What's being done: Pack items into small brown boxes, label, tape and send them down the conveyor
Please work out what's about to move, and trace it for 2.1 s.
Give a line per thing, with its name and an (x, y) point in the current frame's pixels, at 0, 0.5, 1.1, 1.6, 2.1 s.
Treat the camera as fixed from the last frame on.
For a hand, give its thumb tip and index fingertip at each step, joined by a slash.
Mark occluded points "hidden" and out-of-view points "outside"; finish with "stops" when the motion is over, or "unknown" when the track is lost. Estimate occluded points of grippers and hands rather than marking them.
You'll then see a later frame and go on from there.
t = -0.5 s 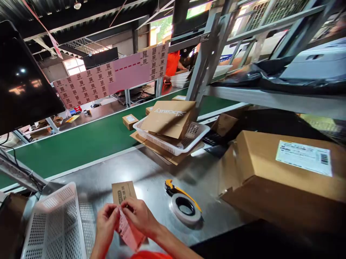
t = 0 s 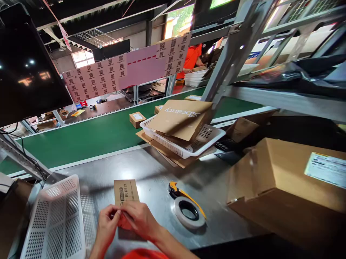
white shipping label: (124, 220) (124, 227) (127, 232) (125, 232) (127, 201)
left hand: (122, 209)/(123, 213) (123, 210)/(124, 216) (125, 217)/(125, 222) (109, 233)/(109, 236) (124, 237)/(128, 229)
right hand: (123, 210)/(120, 212) (124, 211)/(126, 218) (126, 218)/(125, 221) (139, 217)/(138, 219) (133, 196)/(129, 187)

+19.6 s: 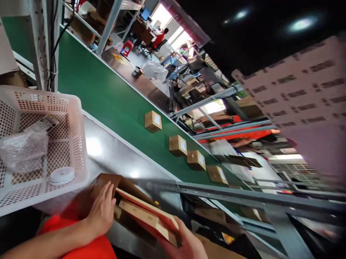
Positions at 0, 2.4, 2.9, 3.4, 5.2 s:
clear bubble wrap pouch: (24, 150) (28, 153) (50, 201) (69, 244) (77, 215)
round white jar: (62, 176) hidden (55, 145) (99, 221) (67, 255)
left hand: (113, 199)/(112, 185) outside/(34, 158) unknown

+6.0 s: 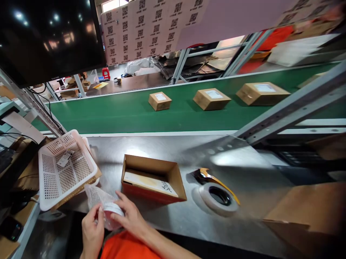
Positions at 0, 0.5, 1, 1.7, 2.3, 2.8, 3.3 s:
clear bubble wrap pouch: (101, 201) (107, 208) (144, 183) (154, 173) (154, 173) (154, 173) (146, 180)
round white jar: (113, 214) (109, 214) (147, 183) (154, 177) (154, 177) (154, 177) (149, 187)
right hand: (112, 216)/(109, 208) (107, 232)/(108, 206) (146, 180)/(139, 173) (162, 202)/(170, 178) (176, 193)/(171, 183) (165, 193)/(158, 188) (152, 200)/(150, 193)

